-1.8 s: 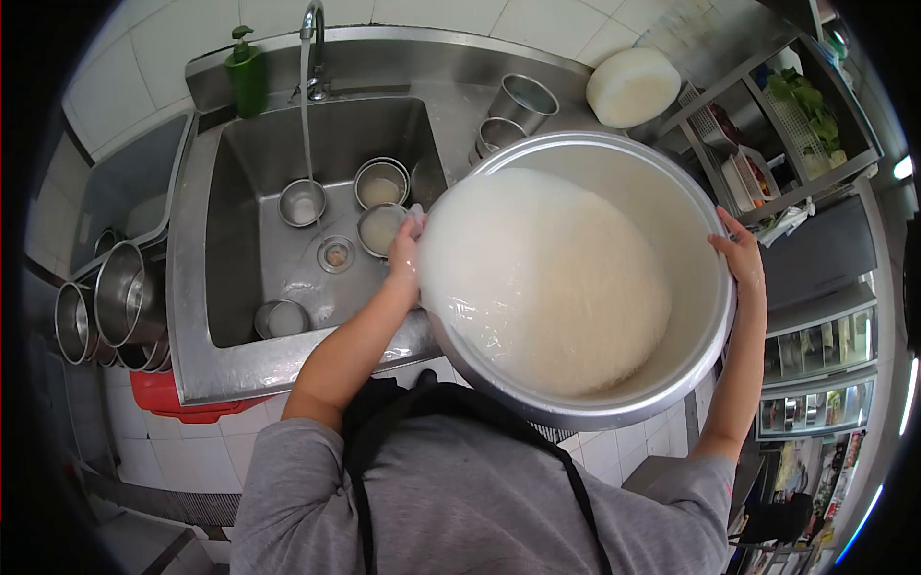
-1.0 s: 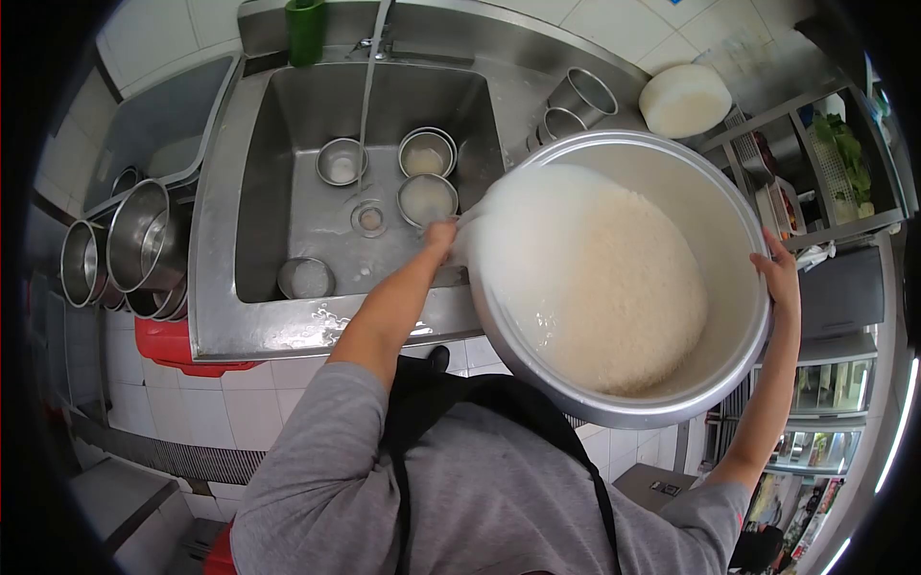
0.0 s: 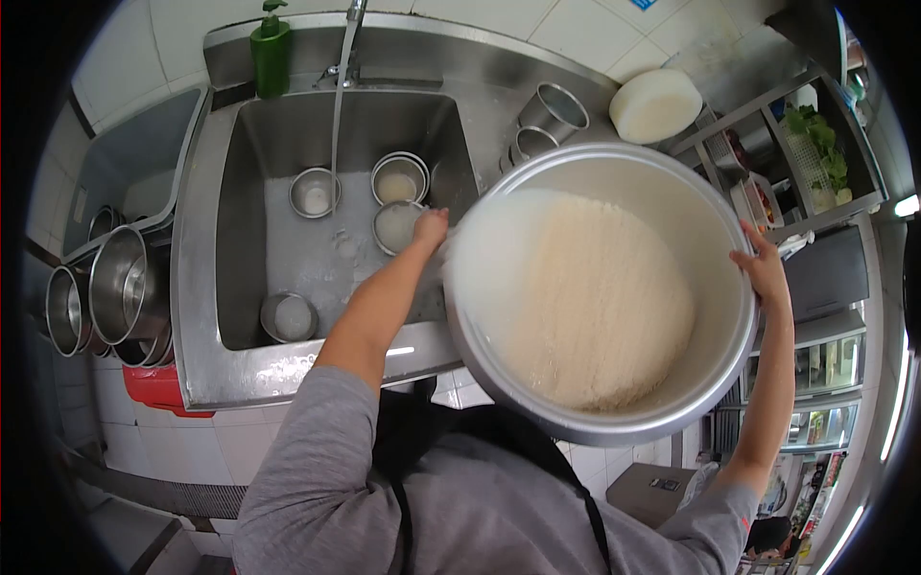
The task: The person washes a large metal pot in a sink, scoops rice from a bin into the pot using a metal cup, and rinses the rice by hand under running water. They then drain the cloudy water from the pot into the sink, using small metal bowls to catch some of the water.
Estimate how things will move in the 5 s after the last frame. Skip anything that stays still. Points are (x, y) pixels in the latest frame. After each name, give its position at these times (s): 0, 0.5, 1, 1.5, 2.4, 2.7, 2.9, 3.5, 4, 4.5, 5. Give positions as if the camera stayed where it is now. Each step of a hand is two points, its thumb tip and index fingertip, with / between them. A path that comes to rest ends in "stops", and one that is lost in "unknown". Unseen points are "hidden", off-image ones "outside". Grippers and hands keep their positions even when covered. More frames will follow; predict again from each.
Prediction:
large metal rice pot: (600, 290) (608, 284) (600, 283) (599, 280) (599, 279) (598, 277) (598, 274) (597, 272) stops
small steel cup with a dark band: (531, 147) (533, 144) (376, 165) (378, 239) (425, 261) stops
left hand: (451, 212)/(442, 220) (519, 149)/(505, 149) (364, 176)/(367, 175) (380, 251)/(347, 250) (421, 281)/(396, 257) stops
right hand: (737, 257)/(742, 220) (735, 241)/(738, 204) (732, 236)/(734, 195) (730, 228)/(730, 183) (728, 222)/(727, 174) (728, 216)/(726, 169) (727, 212)/(726, 164) (723, 202)/(720, 151) (721, 196)/(716, 144) (719, 190)/(713, 138) (716, 182)/(710, 130)

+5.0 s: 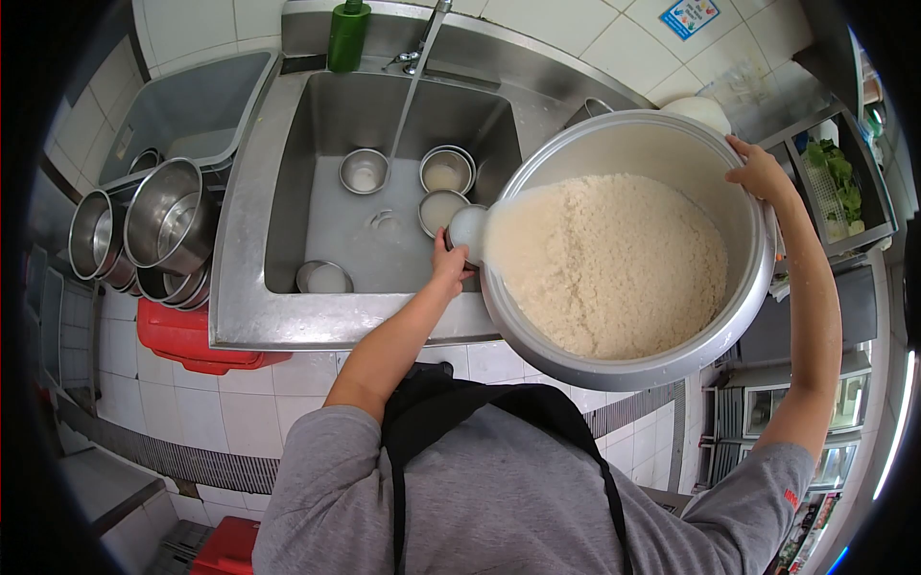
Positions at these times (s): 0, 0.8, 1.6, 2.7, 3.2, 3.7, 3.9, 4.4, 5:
right hand: (733, 178)/(729, 137) (731, 174)/(725, 130) (732, 170)/(723, 125) (727, 161)/(715, 114) (727, 157)/(713, 110) (726, 153)/(711, 108) stops

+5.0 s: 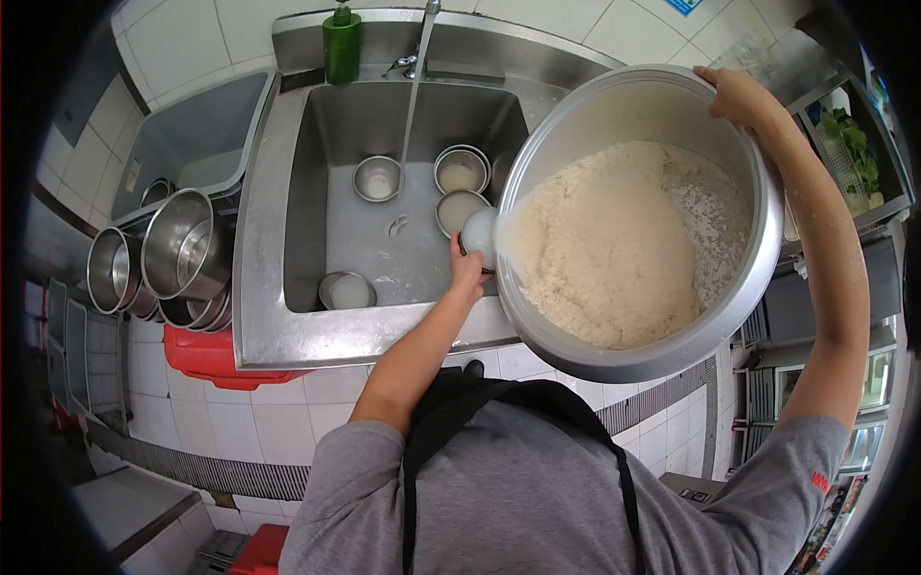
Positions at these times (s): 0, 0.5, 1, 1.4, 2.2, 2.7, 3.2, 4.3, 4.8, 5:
large metal rice pot: (639, 223) (636, 216) (623, 232) (610, 223) (621, 190) stops
small steel cup with a dark band: (482, 237) (478, 236) (479, 235) (466, 234) (378, 239) (343, 236) (340, 230) (345, 189) (391, 167) (418, 170)
left hand: (481, 257)/(459, 233) (476, 253)/(455, 230) (471, 253)/(446, 231) (459, 252)/(430, 235) (363, 249)/(342, 226) (329, 247)/(309, 226) (319, 238)/(307, 211) (319, 178)/(328, 155) (387, 130)/(403, 117) (417, 67)/(420, 69)
right hand: (720, 114)/(697, 69) (713, 109)/(692, 69) (697, 185)/(707, 173) (674, 182)/(688, 172) (476, 99)/(480, 93) (379, 109)/(388, 110) (373, 115)/(380, 113) (358, 141)/(340, 140) (423, 167)/(417, 125) (447, 179)/(448, 134)

